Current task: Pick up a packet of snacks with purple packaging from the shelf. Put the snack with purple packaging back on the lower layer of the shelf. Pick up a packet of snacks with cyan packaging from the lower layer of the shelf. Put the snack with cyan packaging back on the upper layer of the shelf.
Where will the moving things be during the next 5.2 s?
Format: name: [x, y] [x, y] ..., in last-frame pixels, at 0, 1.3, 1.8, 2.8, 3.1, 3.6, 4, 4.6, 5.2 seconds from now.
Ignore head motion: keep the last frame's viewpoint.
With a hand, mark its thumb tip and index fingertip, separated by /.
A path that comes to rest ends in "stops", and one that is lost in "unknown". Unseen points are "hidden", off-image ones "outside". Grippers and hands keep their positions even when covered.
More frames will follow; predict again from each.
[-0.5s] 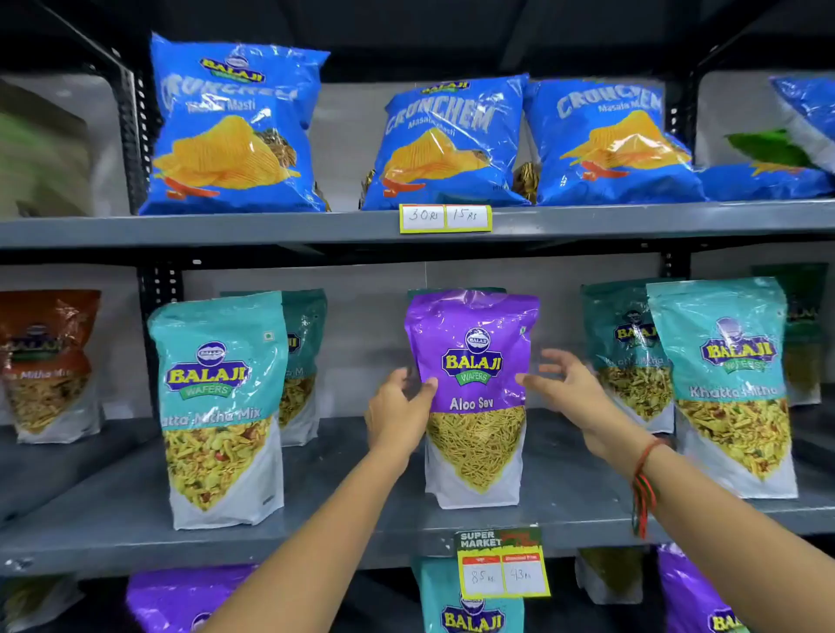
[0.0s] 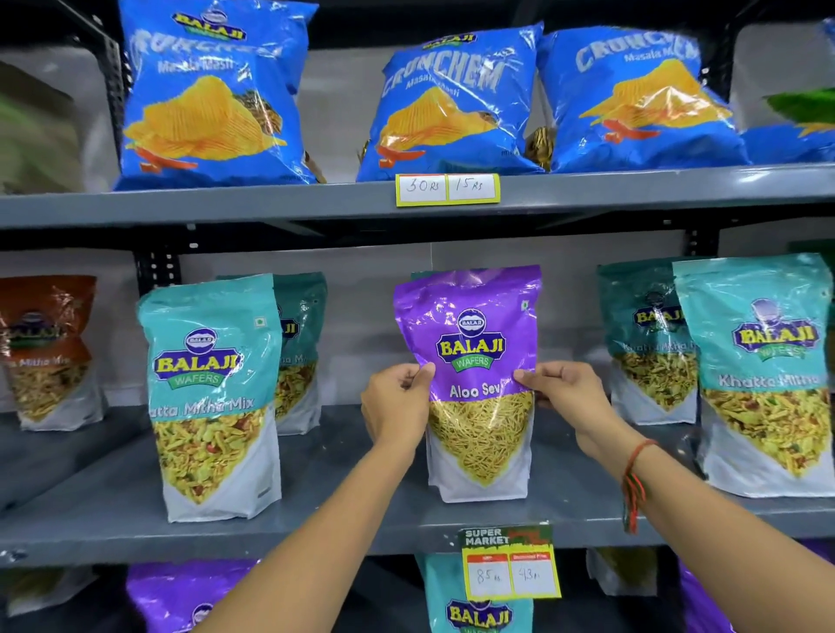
purple Balaji Aloo Sev packet: [475, 384] outside outside outside stops
cyan Balaji Khatta Mitha Mix packet: [478, 611] [478, 611] [478, 611] [478, 611] [480, 632] outside outside [429, 385] [431, 386]
left hand: [430, 362]/[433, 380] outside outside outside [443, 632]/outside outside [396, 621]/outside [375, 356]/[381, 377] [391, 373]/[395, 382]
right hand: [513, 376]/[517, 387] outside outside outside outside outside [534, 622]/outside [476, 360]/[477, 372] [472, 375]/[474, 373]

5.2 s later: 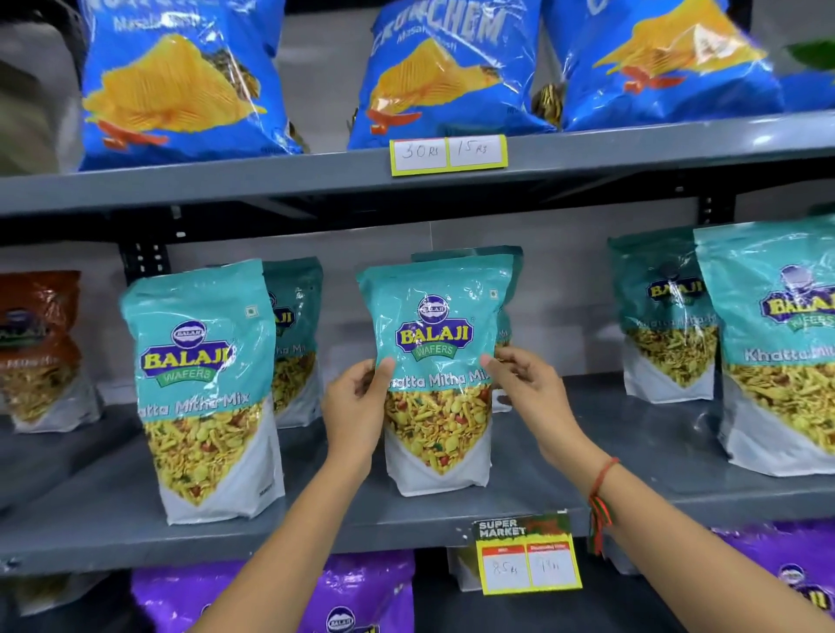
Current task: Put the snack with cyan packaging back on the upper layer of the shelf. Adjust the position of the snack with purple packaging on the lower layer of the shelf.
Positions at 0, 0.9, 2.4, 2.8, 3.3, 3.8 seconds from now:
purple Balaji Aloo Sev packet: [355, 603] [355, 603] [355, 603] outside outside [490, 632]
cyan Balaji Khatta Mitha Mix packet: [437, 373] [477, 366] [495, 359] stops
left hand: [394, 360]/[398, 370] [471, 481]/[440, 437] outside outside outside outside
right hand: [480, 360]/[482, 357] [503, 483]/[501, 417] outside outside outside outside

